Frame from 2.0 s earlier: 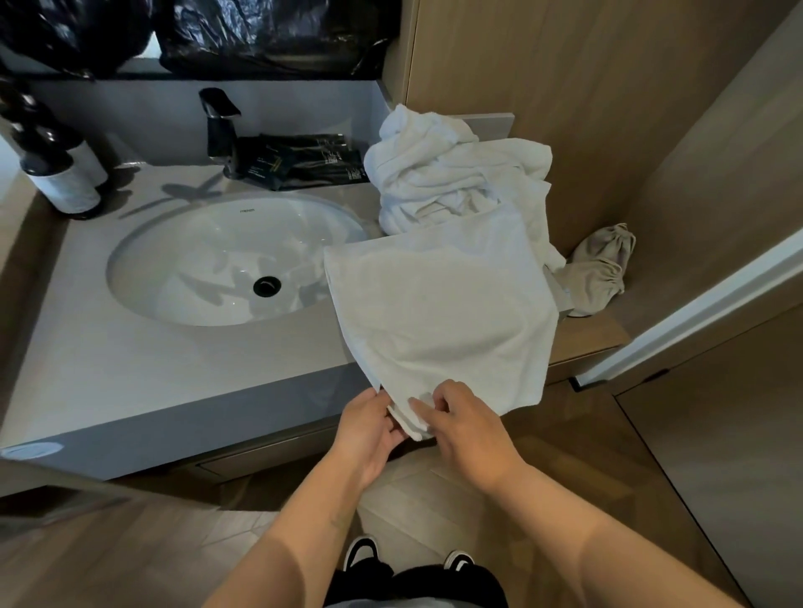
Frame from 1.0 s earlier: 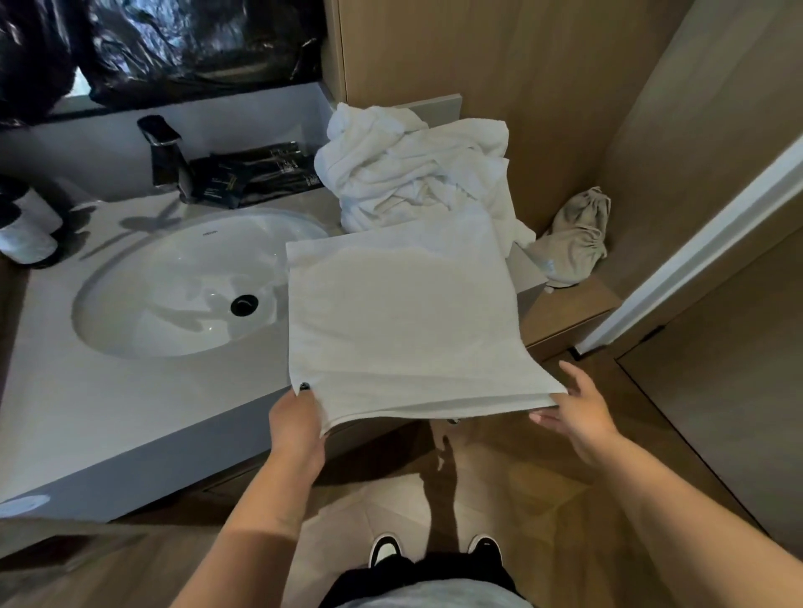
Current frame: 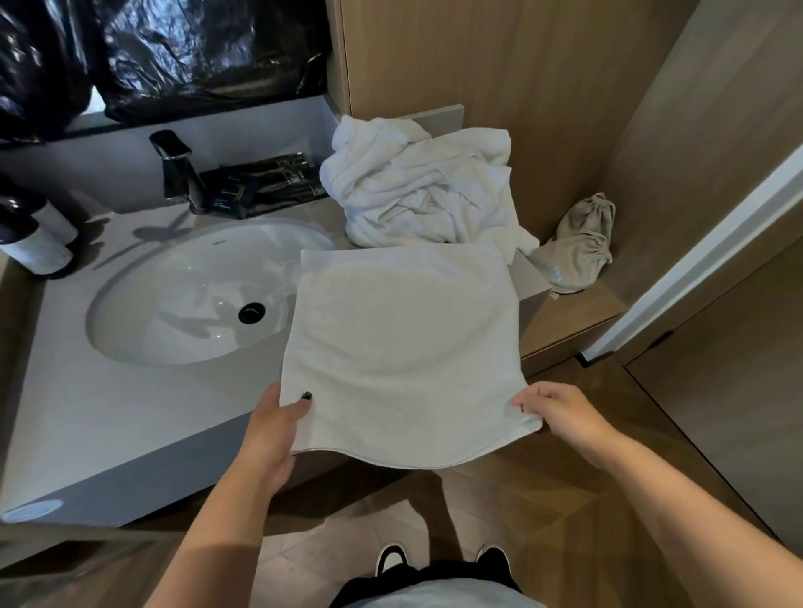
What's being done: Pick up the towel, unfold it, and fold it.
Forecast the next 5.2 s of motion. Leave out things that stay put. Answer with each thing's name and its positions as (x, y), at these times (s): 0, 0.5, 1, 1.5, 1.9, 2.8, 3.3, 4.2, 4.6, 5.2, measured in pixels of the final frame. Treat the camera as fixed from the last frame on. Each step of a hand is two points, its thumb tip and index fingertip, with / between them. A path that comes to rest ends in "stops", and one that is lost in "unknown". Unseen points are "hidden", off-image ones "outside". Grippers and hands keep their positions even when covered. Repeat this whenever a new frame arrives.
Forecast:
white hand towel: (405, 351) (416, 333) (472, 352) (609, 300) (610, 270) (610, 300) (653, 310) (617, 294) (555, 308) (566, 227)
left hand: (311, 396)/(311, 375) (388, 351)/(392, 319) (425, 237)/(437, 241) (512, 111)/(512, 152) (675, 119)/(643, 169) (641, 157)/(619, 201) (637, 160)/(618, 179) (582, 177)/(574, 110) (541, 180)/(527, 128) (526, 304)/(499, 282)
right hand: (524, 400)/(510, 407) (453, 344)/(445, 340) (505, 273)/(493, 274) (658, 170)/(646, 166) (680, 166)/(686, 142) (668, 190)/(694, 165) (702, 153)/(722, 131) (719, 161)/(728, 122) (596, 153)/(619, 164) (659, 19)/(672, 52)

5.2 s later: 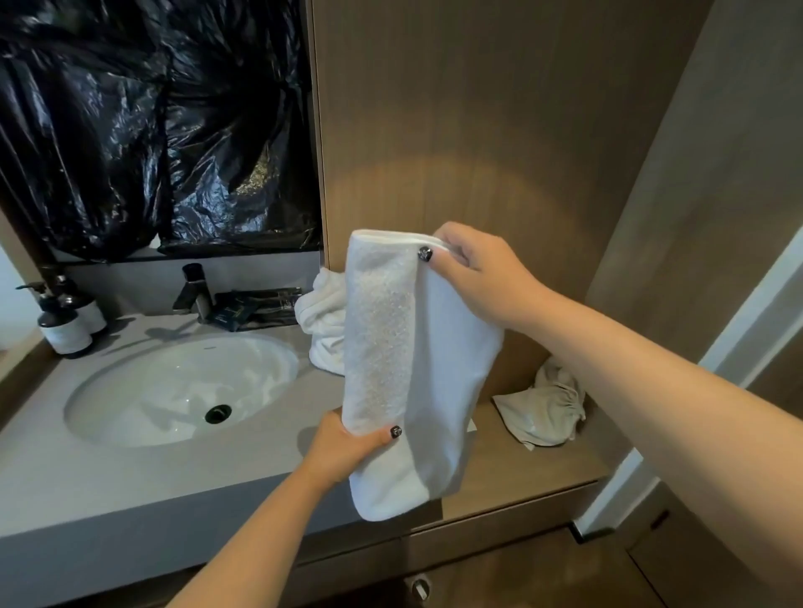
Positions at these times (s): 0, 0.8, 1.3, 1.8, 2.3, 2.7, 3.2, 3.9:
white hand towel: (408, 370) (329, 410) (323, 415) (333, 413) (333, 413) (334, 412) (334, 417) (330, 421)
left hand: (397, 433)/(382, 410) (240, 381)/(229, 377) (232, 420)/(221, 413) (220, 433)/(222, 436) (204, 476)/(216, 466) (232, 467)/(214, 446) (211, 459)/(222, 470) (233, 443)/(209, 477)
right hand: (426, 250)/(437, 267) (426, 369)/(429, 383) (394, 418)/(403, 392) (260, 492)/(258, 455) (230, 452)/(250, 433) (275, 446)/(253, 430) (288, 490)/(257, 460) (424, 455)/(389, 415)

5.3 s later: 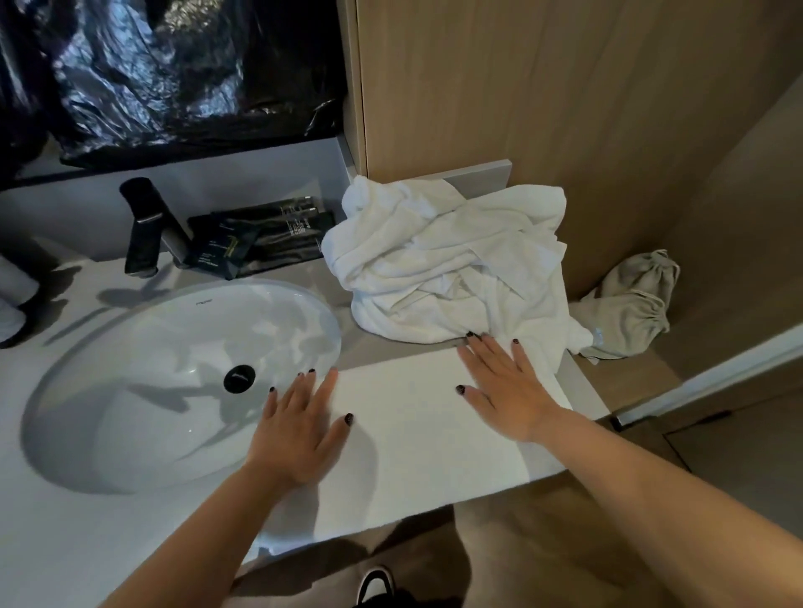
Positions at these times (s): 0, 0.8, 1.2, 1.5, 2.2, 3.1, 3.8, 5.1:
white hand towel: (412, 436) (421, 422) (417, 418) (413, 385) (413, 401) (405, 406) (423, 414) (415, 443)
left hand: (346, 416)/(329, 367) (320, 413)/(311, 385) (301, 420)/(300, 394) (299, 374)/(280, 366) (263, 448)/(309, 406) (275, 400)/(288, 397) (376, 413)/(381, 377) (335, 402)/(331, 388)
right hand: (464, 383)/(464, 341) (502, 333)/(498, 326) (529, 330)/(504, 328) (538, 314)/(516, 301) (558, 410)/(529, 388) (558, 405)/(530, 385) (479, 376)/(473, 352) (495, 385)/(501, 398)

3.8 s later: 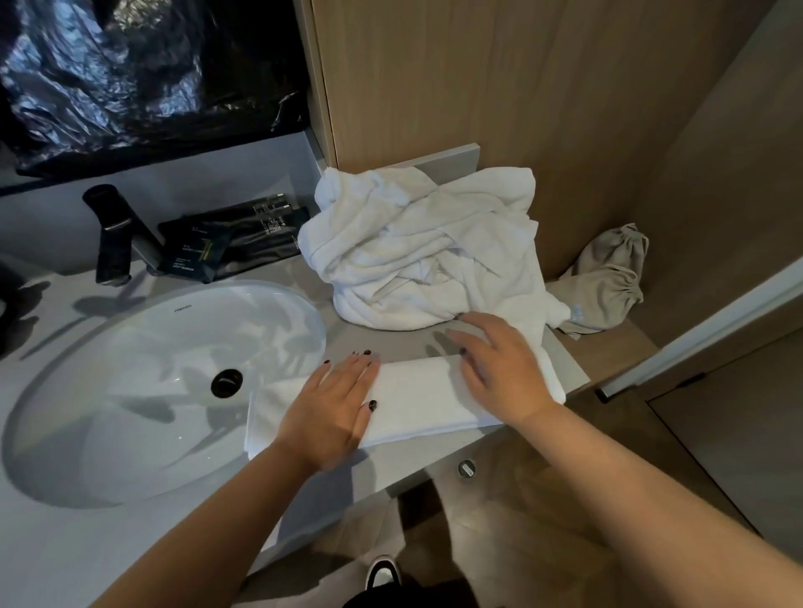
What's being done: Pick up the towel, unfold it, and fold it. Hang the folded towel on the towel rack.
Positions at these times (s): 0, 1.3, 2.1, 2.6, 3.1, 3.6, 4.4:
white hand towel: (412, 397) (406, 427) (428, 433) (426, 484) (778, 518) outside outside
left hand: (365, 401)/(368, 366) (324, 394)/(319, 382) (426, 401)/(430, 369) (438, 443)/(426, 420) (619, 479)/(606, 452) outside outside
right hand: (463, 356)/(455, 333) (480, 364)/(486, 375) (514, 408)/(575, 399) (529, 422)/(534, 408) outside outside outside

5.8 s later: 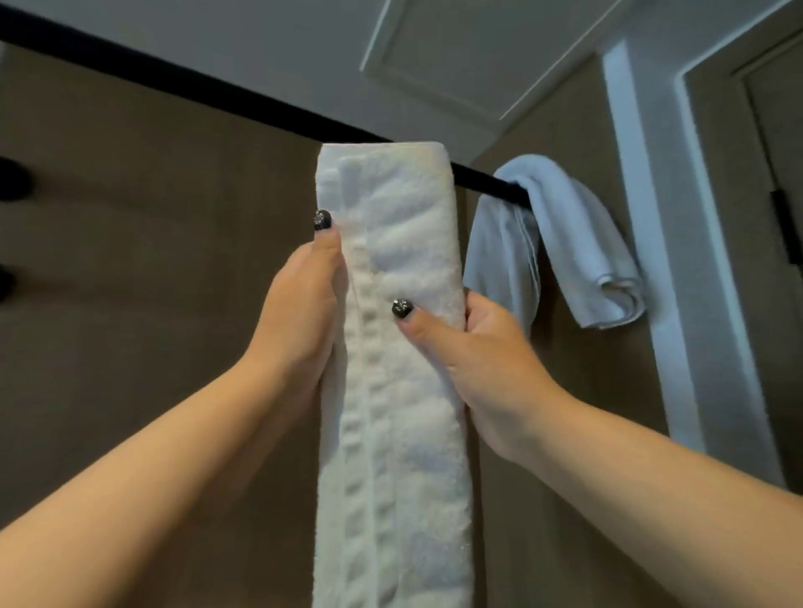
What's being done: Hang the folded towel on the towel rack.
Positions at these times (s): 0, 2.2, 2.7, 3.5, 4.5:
white hand towel: (393, 389) (469, 247) (477, 242) (487, 226) (494, 223)
left hand: (346, 224)/(382, 238) (444, 233)/(447, 233) (464, 252)/(474, 244) (479, 260)/(476, 256) (476, 282)/(461, 298)
right hand: (393, 311)/(399, 300) (437, 137)/(456, 159) (453, 166)/(453, 136) (500, 225)/(506, 209) (527, 275)/(505, 298)

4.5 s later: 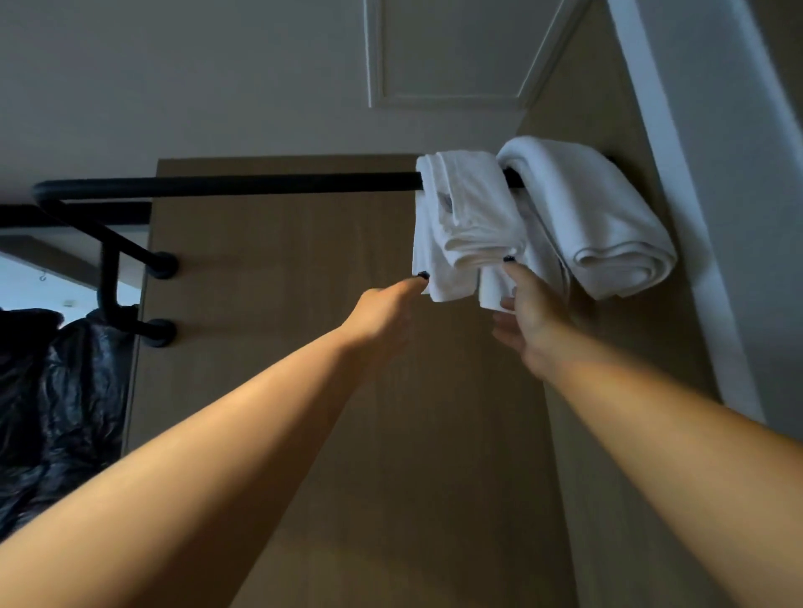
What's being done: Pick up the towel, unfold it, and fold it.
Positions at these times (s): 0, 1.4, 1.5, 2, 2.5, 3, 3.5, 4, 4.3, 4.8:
left hand: (432, 282)/(415, 298) outside outside outside outside outside outside outside outside outside
right hand: (502, 262)/(496, 285) outside outside outside outside outside outside outside outside outside

